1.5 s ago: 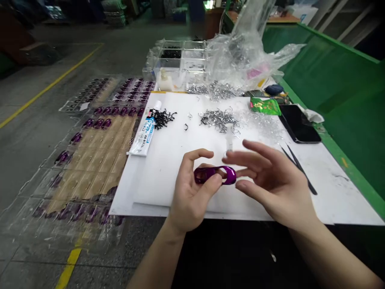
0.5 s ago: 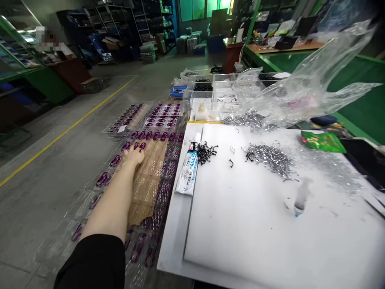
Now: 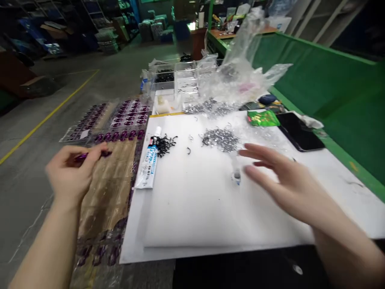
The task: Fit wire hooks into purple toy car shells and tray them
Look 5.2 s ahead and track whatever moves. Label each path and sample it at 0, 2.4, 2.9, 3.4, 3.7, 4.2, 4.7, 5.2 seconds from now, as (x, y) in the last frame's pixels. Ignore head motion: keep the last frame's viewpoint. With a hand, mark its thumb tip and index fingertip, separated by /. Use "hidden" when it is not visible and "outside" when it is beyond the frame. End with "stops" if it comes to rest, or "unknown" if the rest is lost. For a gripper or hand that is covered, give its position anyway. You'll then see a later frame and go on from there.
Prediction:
purple toy car shell: (91, 157) (253, 224) (251, 224) (228, 208) (219, 200) (222, 194) (228, 198) (243, 204)
glue syringe with blue tip: (236, 169) hidden hidden (324, 161) (251, 168) (243, 167) stops
silver wire hook: hidden hidden hidden hidden hidden hidden (246, 158) (273, 204)
left hand: (103, 147)/(94, 153) (262, 219)/(278, 205) (263, 221)/(276, 201) (246, 201)/(252, 202) (226, 191)/(234, 198) (226, 199)/(233, 183) (239, 203)/(238, 185) (256, 216)/(251, 193)

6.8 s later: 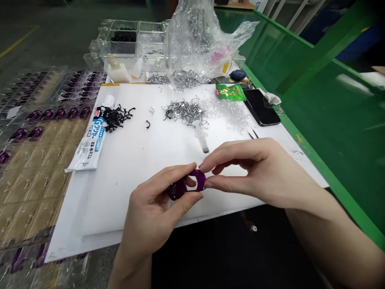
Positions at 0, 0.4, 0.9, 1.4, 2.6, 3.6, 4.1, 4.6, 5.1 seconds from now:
left hand: (202, 192)/(200, 166) (204, 196)/(203, 170) (199, 187)/(198, 170) (188, 178)/(196, 167) (196, 180)/(201, 169) (199, 186)/(204, 170) (198, 190)/(195, 182) (195, 195)/(189, 187) (199, 194)/(198, 174)
right hand: (202, 187)/(196, 178) (207, 193)/(201, 184) (218, 170)/(210, 161) (231, 122)/(222, 128) (214, 178)/(201, 184) (201, 194)/(202, 175) (203, 196)/(195, 160) (201, 196)/(189, 156) (164, 104)/(152, 105)

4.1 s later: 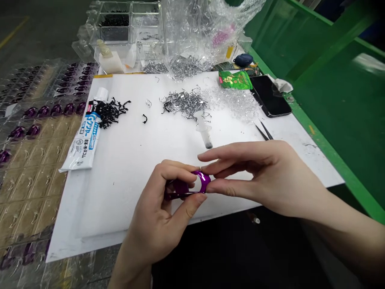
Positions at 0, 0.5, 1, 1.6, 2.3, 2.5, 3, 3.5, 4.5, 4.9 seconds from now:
black curved hook: (144, 119) (144, 119) (144, 119) (149, 91) (219, 172) (209, 176) (204, 173) hidden hidden hidden
left hand: (201, 190)/(197, 182) (198, 195)/(191, 188) (202, 195)/(201, 173) (199, 190)/(196, 167) (198, 186)/(193, 165) (202, 190)/(193, 171) (201, 189)/(193, 166) (198, 183)/(203, 164) (205, 200)/(202, 176) (200, 194)/(199, 184)
right hand: (206, 199)/(197, 159) (204, 198)/(191, 155) (161, 94)/(148, 95) (152, 97)/(151, 91) (212, 194)/(221, 167) (206, 196)/(208, 167) (201, 188)/(201, 166) (206, 186)/(204, 174) (212, 204)/(205, 163) (206, 194)/(200, 168)

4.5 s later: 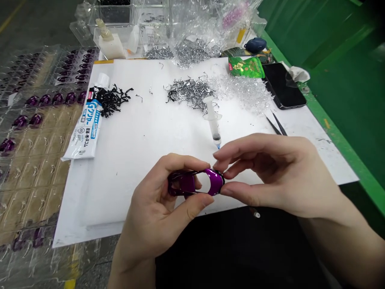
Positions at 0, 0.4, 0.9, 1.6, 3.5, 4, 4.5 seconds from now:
purple toy car shell: hidden hidden hidden hidden outside outside (42, 184)
left hand: (212, 192)/(210, 167) (206, 186)/(207, 176) (206, 185)/(194, 189) (200, 184)/(190, 180) unknown
right hand: (220, 197)/(216, 152) (214, 187)/(209, 159) (214, 192)/(210, 143) (217, 185)/(213, 143) unknown

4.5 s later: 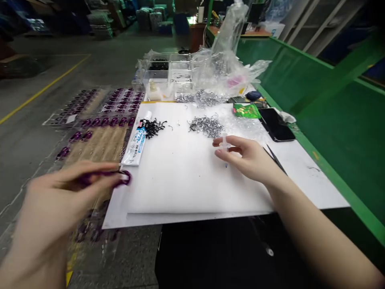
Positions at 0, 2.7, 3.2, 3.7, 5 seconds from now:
purple toy car shell: (105, 178) (229, 192) (227, 193) (217, 185) (212, 176)
glue syringe with blue tip: (226, 149) hidden hidden (314, 122) (221, 143)
left hand: (119, 170)/(114, 162) (237, 184)/(254, 182) (235, 184)/(250, 182) (229, 178)/(235, 171) (225, 179)/(227, 164)

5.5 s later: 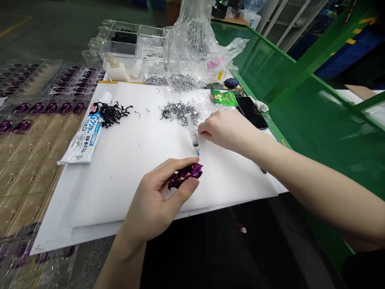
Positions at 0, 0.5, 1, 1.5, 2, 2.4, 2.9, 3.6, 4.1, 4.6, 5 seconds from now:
purple toy car shell: (185, 175) (187, 174) (189, 174) (188, 172) (183, 171) (179, 172) (182, 174) (184, 174) (184, 173) (181, 171) (178, 168)
silver wire hook: hidden (209, 143) (205, 170) (202, 170) hidden hidden hidden hidden hidden hidden hidden
small clear plastic piece: hidden hidden hidden hidden hidden hidden hidden (215, 115) (213, 148) (210, 154) (195, 160)
left hand: (198, 177)/(203, 162) (199, 178)/(200, 163) (202, 178)/(204, 164) (199, 176)/(203, 162) (194, 179)/(197, 161) (192, 181)/(192, 162) (193, 180)/(194, 159) (195, 177)/(201, 161) (193, 173)/(199, 160) (197, 177)/(191, 155) (194, 174)/(185, 155)

